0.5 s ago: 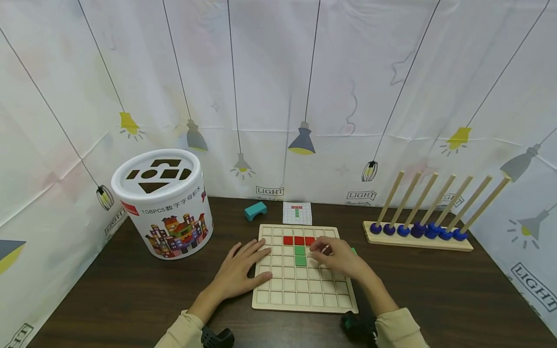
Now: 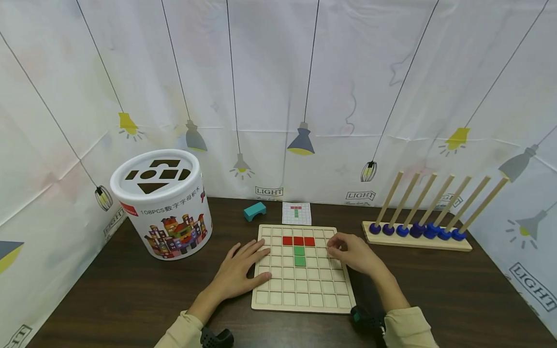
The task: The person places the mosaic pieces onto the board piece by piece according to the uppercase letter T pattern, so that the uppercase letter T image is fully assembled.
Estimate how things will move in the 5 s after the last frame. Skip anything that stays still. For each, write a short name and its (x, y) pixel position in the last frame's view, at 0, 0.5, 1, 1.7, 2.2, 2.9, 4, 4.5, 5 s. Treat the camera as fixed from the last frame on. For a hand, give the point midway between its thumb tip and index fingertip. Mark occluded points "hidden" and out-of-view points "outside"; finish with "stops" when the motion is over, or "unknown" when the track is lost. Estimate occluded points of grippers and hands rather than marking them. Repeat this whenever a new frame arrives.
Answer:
green square mosaic tile: (351, 252) (351, 251) (350, 251) (350, 250) (346, 246) (338, 246) (327, 251) (321, 256) (314, 261)
right hand: (335, 246) (350, 245) (354, 249) (355, 248) (350, 243) (342, 243) (335, 244) (331, 249) (325, 254)

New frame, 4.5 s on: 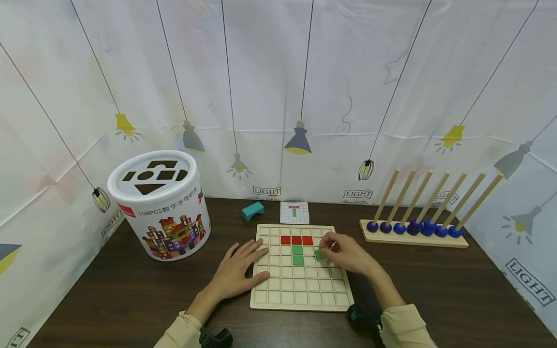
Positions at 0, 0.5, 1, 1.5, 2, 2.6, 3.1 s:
green square mosaic tile: (319, 254) (312, 259) (305, 263) (301, 269) stops
right hand: (328, 248) (323, 253) (316, 257) (312, 262) stops

